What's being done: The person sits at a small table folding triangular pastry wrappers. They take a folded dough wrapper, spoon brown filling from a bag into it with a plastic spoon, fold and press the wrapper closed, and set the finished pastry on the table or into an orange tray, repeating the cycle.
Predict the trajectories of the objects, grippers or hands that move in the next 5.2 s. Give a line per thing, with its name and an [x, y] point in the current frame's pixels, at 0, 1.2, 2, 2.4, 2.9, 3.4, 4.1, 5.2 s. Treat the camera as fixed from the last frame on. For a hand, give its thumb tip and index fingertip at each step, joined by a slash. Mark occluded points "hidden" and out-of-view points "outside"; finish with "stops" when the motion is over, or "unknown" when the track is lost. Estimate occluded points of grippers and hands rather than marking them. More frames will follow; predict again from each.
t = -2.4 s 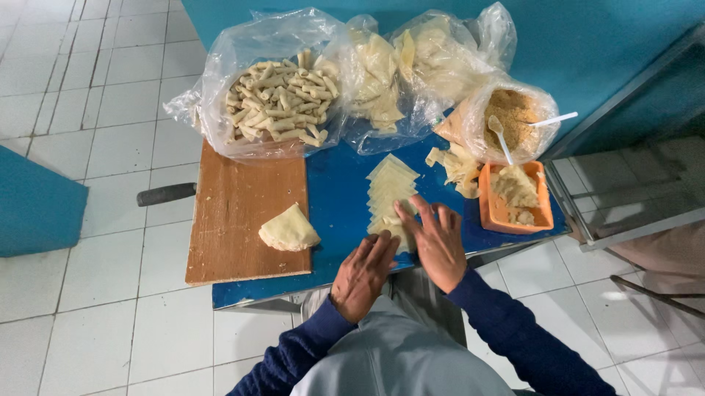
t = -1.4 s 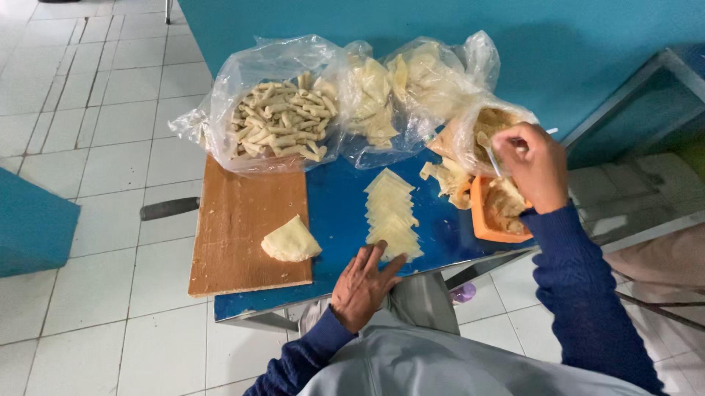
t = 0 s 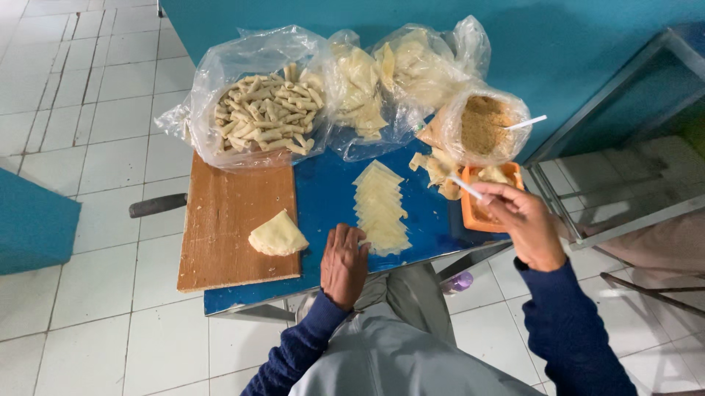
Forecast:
white plastic spoon: [460, 184] [401, 238] [482, 140] [477, 149] stops
left hand: [365, 245]/[362, 239] [367, 237]/[365, 231] [378, 257]/[376, 231] [376, 248]/[376, 230] [382, 257]/[378, 232] [382, 261]/[380, 235] [377, 237]/[377, 235] [375, 235]/[378, 227]
right hand: [487, 203]/[478, 189] [436, 244]/[422, 235] [495, 150]/[497, 137] [412, 250]/[415, 238] [408, 240]/[404, 233] [395, 245]/[394, 236] [392, 241]/[387, 233] [394, 238]/[387, 226]

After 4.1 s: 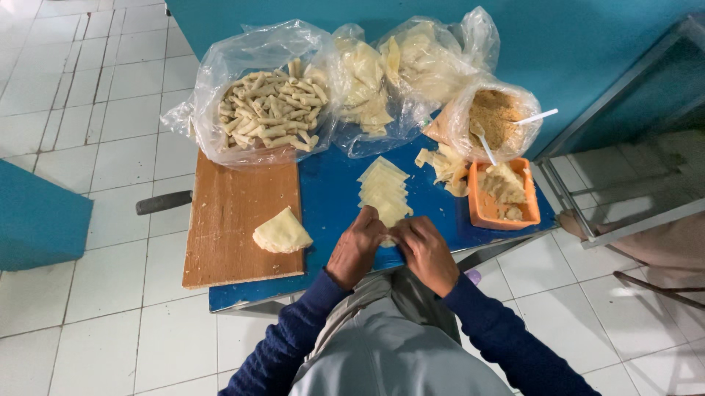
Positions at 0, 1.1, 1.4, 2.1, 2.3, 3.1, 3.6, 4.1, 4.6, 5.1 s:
pale pastry wrapper: [389, 236] [387, 234] [388, 232] [392, 214] [391, 204] [389, 235] [392, 240] [384, 216] hidden hidden
left hand: [383, 234]/[382, 233] [381, 233]/[383, 224] [381, 230]/[381, 219] [392, 265]/[392, 236] [393, 265]/[393, 235] [387, 240]/[382, 229] [391, 245]/[387, 232] [375, 242]/[364, 226] [375, 245]/[366, 242] [379, 238]/[365, 231]
right hand: [398, 239]/[392, 230] [399, 236]/[393, 223] [406, 240]/[393, 223] [391, 217]/[382, 194] [397, 206]/[391, 179] [397, 239]/[392, 225] [397, 245]/[399, 233] [392, 218]/[392, 208] [424, 101]/[412, 110] [485, 160]/[491, 143]

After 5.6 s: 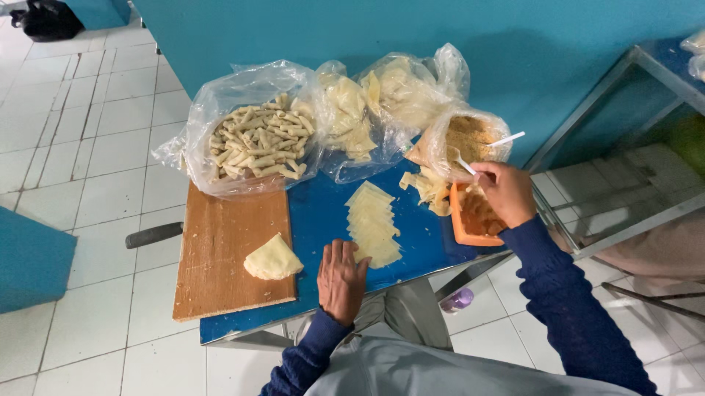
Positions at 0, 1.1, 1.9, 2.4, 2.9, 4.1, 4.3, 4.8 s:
white plastic spoon: [463, 163] [396, 253] [411, 233] [469, 154] stops
left hand: [367, 261]/[355, 251] [365, 265]/[353, 253] [363, 262]/[353, 246] [356, 257]/[351, 240] [358, 256]/[358, 244] [374, 261]/[374, 255] [365, 250]/[369, 250] [369, 251]/[372, 248]
right hand: [477, 175]/[473, 165] [425, 265]/[413, 252] [446, 250]/[434, 233] [436, 209]/[432, 199] [401, 253]/[405, 251] [392, 249]/[391, 246] [387, 246]/[388, 244] [380, 257]/[382, 249]

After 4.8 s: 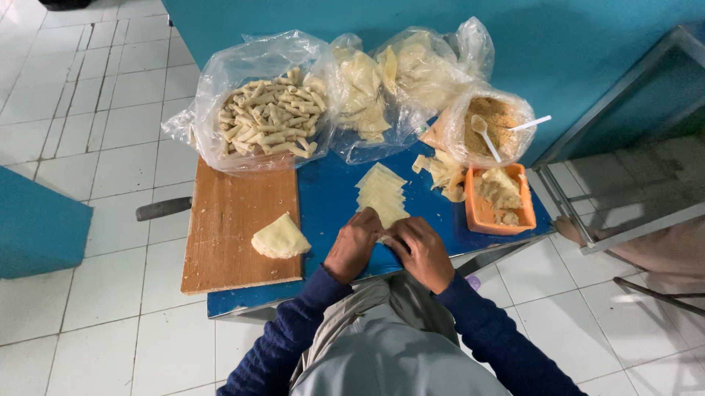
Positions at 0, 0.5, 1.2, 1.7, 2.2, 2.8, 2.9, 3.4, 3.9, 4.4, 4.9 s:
pale pastry wrapper: [384, 235] [384, 235] [383, 233] [383, 233] [385, 229] [391, 213] [390, 214] [395, 205] [383, 227] [382, 235] [389, 243]
left hand: [377, 235]/[380, 231] [379, 233]/[380, 231] [379, 230]/[378, 227] [378, 232]/[380, 222] [377, 231]/[380, 217] [381, 252]/[385, 230] [382, 252]/[385, 230] [381, 248]/[381, 228] [377, 230]/[377, 219] [376, 239]/[376, 230] [383, 245]/[383, 237]
right hand: [389, 241]/[391, 233] [389, 239]/[392, 232] [386, 233]/[389, 228] [390, 233]/[391, 223] [406, 241]/[392, 221] [411, 218]/[388, 187] [392, 220]/[382, 193] [404, 204]/[398, 184] [392, 218]/[383, 204] [489, 235]/[497, 212] [499, 231]/[506, 220]

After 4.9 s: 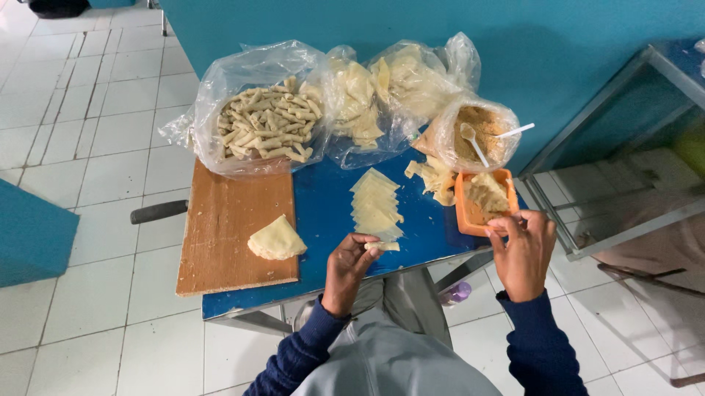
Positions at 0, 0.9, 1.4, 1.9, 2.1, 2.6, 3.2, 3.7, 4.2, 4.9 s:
pale pastry wrapper: [382, 246] [384, 252] [386, 254] [391, 258] [390, 258] [356, 211] hidden hidden hidden hidden
left hand: [376, 249]/[376, 240] [385, 257]/[383, 246] [388, 260]/[385, 246] [387, 263]/[386, 251] [385, 264]/[384, 251] [356, 253]/[337, 229] [370, 235]/[360, 226] [367, 235]/[357, 227] [362, 233]/[365, 228] [362, 236]/[365, 222]
right hand: [488, 235]/[495, 224] [402, 263]/[393, 244] [401, 264]/[397, 244] [399, 265]/[403, 250] [393, 266]/[398, 240] [358, 207]/[360, 173] [413, 226]/[387, 212] [471, 182]/[463, 173] [475, 151]/[477, 139] [489, 153]/[483, 144]

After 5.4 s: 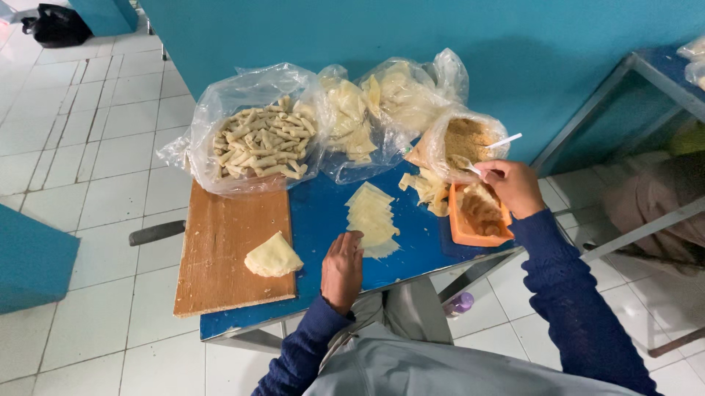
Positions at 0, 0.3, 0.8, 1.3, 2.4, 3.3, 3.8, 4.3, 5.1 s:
white plastic spoon: [471, 168] [465, 172] [393, 239] [392, 246] [469, 161] stops
left hand: [359, 250]/[360, 236] [361, 250]/[360, 234] [362, 250]/[355, 231] [364, 250]/[356, 230] [370, 257]/[372, 241] [371, 257]/[373, 243] [369, 238]/[370, 237] stops
right hand: [482, 171]/[476, 163] [478, 180]/[470, 172] [406, 241]/[400, 235] [413, 252]/[403, 243] [406, 253]/[404, 237] [392, 253]/[387, 240] [386, 238]/[385, 233] [380, 241]/[382, 234] [380, 239]/[378, 232]

